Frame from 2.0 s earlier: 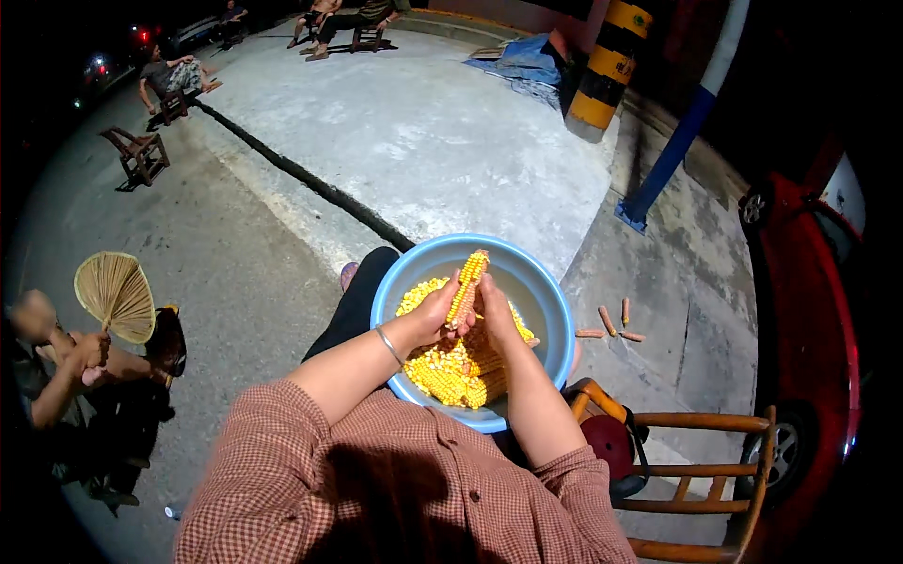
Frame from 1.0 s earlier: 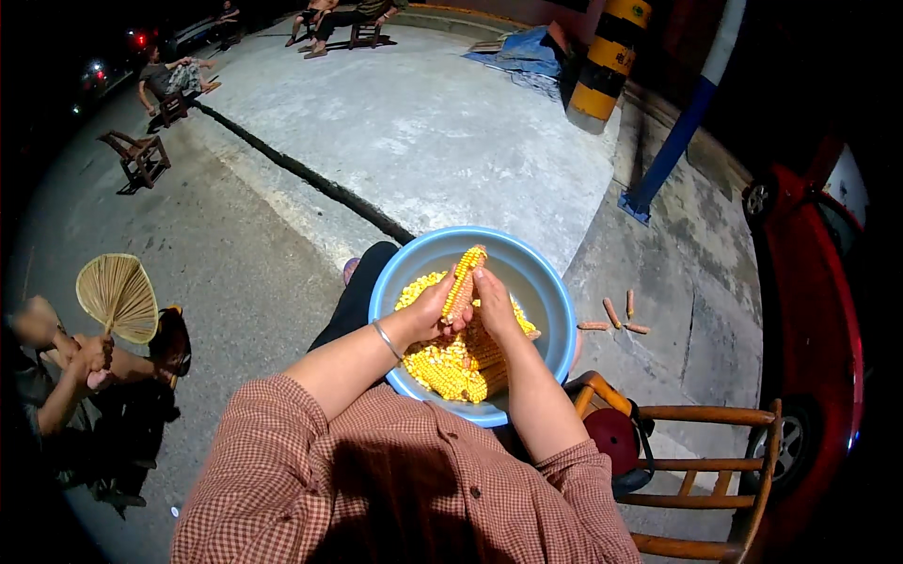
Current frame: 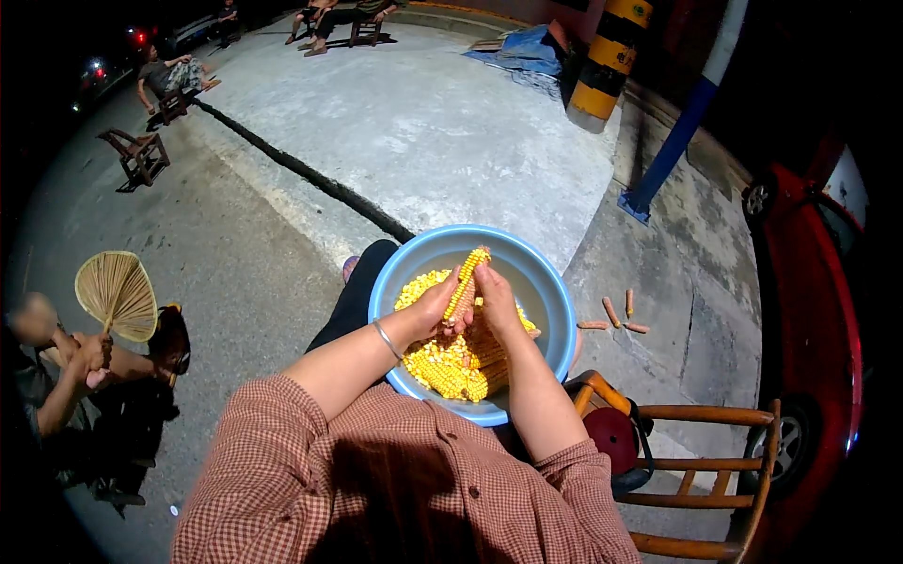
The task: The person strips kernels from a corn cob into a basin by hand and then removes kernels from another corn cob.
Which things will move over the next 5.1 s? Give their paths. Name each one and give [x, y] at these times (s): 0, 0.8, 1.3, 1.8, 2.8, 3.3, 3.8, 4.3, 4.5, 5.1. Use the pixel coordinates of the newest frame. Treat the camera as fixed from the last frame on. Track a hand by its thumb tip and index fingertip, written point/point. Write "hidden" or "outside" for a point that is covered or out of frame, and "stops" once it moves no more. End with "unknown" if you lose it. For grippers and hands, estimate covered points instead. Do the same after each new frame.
partly shelled corn cob: [467, 285] [468, 284] [468, 285] [468, 286] [454, 267] stops
left hand: [456, 267]/[475, 294] [455, 267]/[477, 293] [456, 267]/[479, 293] [456, 268]/[479, 294] [440, 255]/[463, 278] [441, 255]/[465, 276] stops
right hand: [479, 269]/[463, 276] [492, 264]/[470, 270] [495, 264]/[472, 269] [492, 264]/[470, 268] [446, 303]/[456, 261] [450, 300]/[456, 265] stops

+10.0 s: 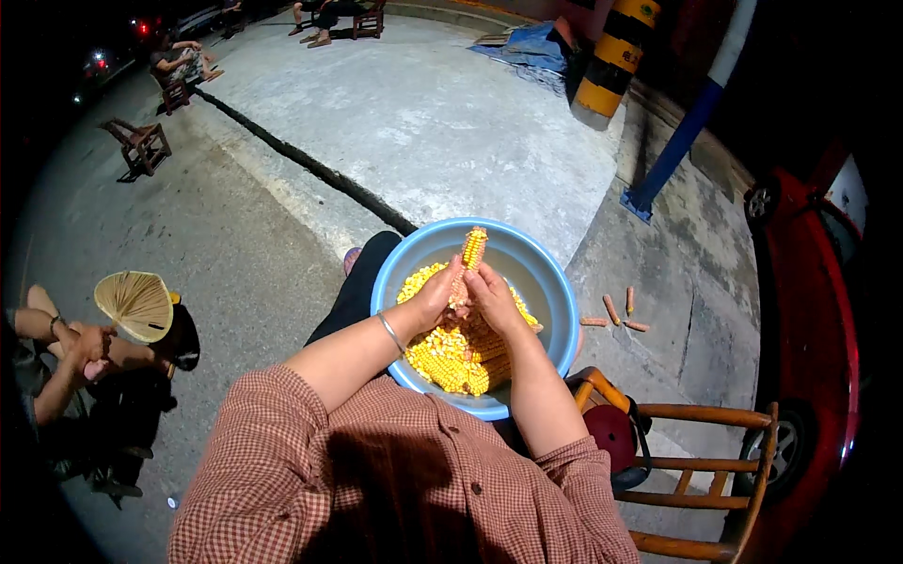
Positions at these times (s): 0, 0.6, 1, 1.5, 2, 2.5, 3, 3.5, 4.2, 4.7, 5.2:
right hand: [467, 273]/[459, 266] [469, 272]/[460, 267] [475, 268]/[462, 266] [478, 267]/[462, 267] [476, 267]/[462, 268] [480, 264]/[470, 264] [480, 267]/[471, 264] [476, 268]/[467, 267] [485, 263]/[473, 264] stops

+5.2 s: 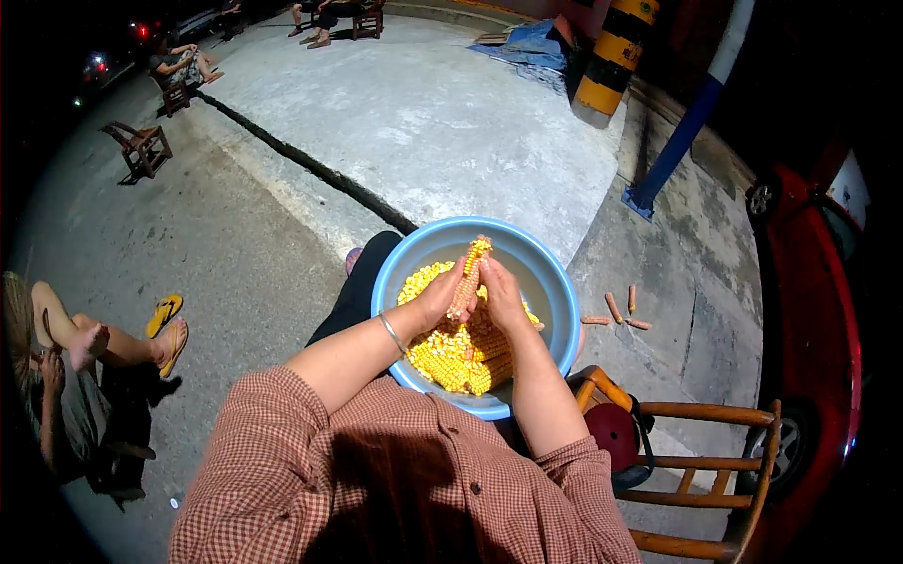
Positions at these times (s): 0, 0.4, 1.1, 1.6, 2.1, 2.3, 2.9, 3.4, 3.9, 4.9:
right hand: [484, 261]/[470, 268] [487, 260]/[474, 263] [488, 261]/[472, 261] [469, 271]/[467, 264] [470, 273]/[464, 261] [468, 270]/[466, 257] [476, 267]/[468, 257] [476, 267]/[464, 264] [472, 267]/[461, 265] [483, 262]/[468, 265]

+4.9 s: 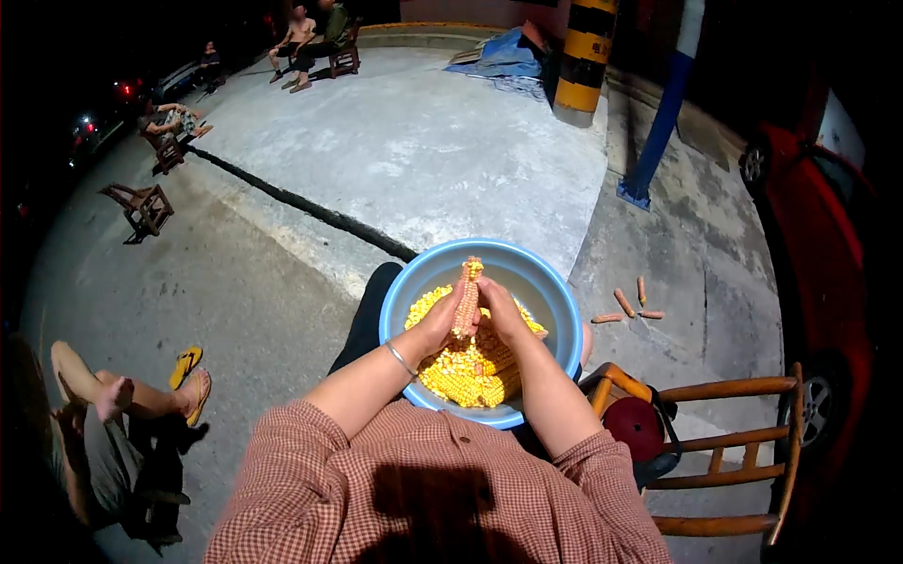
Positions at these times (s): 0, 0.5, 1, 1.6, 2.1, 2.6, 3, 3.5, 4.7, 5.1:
partly shelled corn cob: [467, 298] [467, 298] [467, 299] [471, 302] [469, 302] [461, 298] [474, 301] [547, 248] [617, 338] [617, 338]
full yellow corn cob: hidden hidden hidden hidden hidden hidden hidden [511, 326] [493, 308] [485, 299]
left hand: [458, 282]/[479, 299] [460, 282]/[481, 297] [461, 284]/[481, 298] [469, 289]/[483, 299] [464, 283]/[478, 302] [458, 280]/[481, 298] [458, 278]/[462, 273] [437, 268]/[449, 271] [462, 304]/[467, 294] [478, 296]/[489, 290]
right hand: [478, 280]/[465, 284] [481, 277]/[464, 282] [485, 273]/[463, 280] [485, 272]/[464, 282] [484, 278]/[463, 282] [475, 284]/[465, 276] [467, 290]/[472, 281] [550, 255]/[525, 248] [485, 299]/[481, 287] [507, 263]/[488, 256]

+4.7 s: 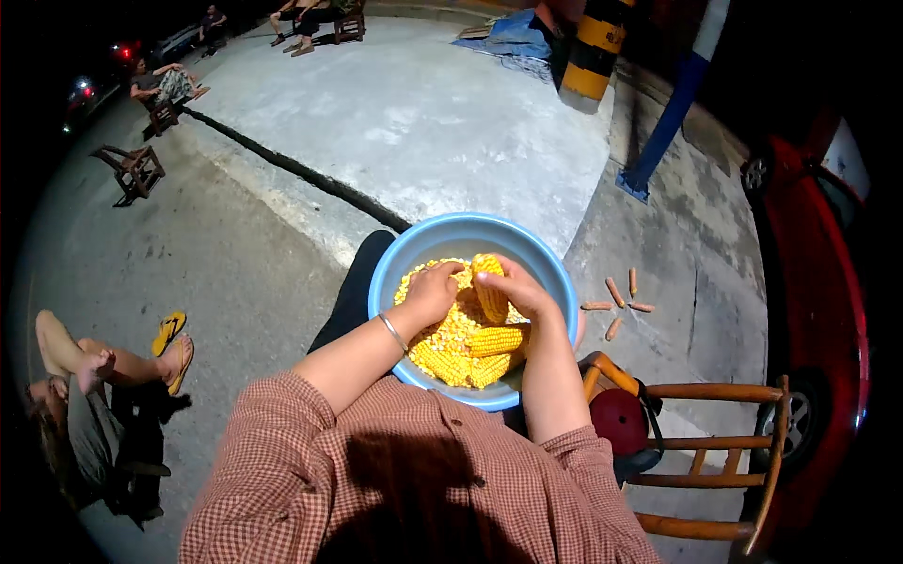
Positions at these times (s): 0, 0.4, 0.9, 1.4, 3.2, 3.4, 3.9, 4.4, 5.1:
full yellow corn cob: [490, 286] [483, 276] [473, 264] [494, 249] [488, 256] stops
left hand: [456, 280]/[462, 269] [474, 272]/[485, 267] [444, 248]/[479, 268] [471, 276]/[484, 284] [469, 270]/[488, 288] [466, 265]/[485, 281] [478, 287]/[483, 299] [472, 290]/[483, 296] [472, 283]/[477, 296]
right hand: [481, 277]/[477, 264] [507, 241]/[488, 232] [480, 279]/[486, 241] [504, 243]/[472, 249] [507, 244]/[481, 244] [506, 243]/[478, 250] [503, 246]/[482, 253] [495, 248]/[482, 255] [503, 249]/[482, 253]

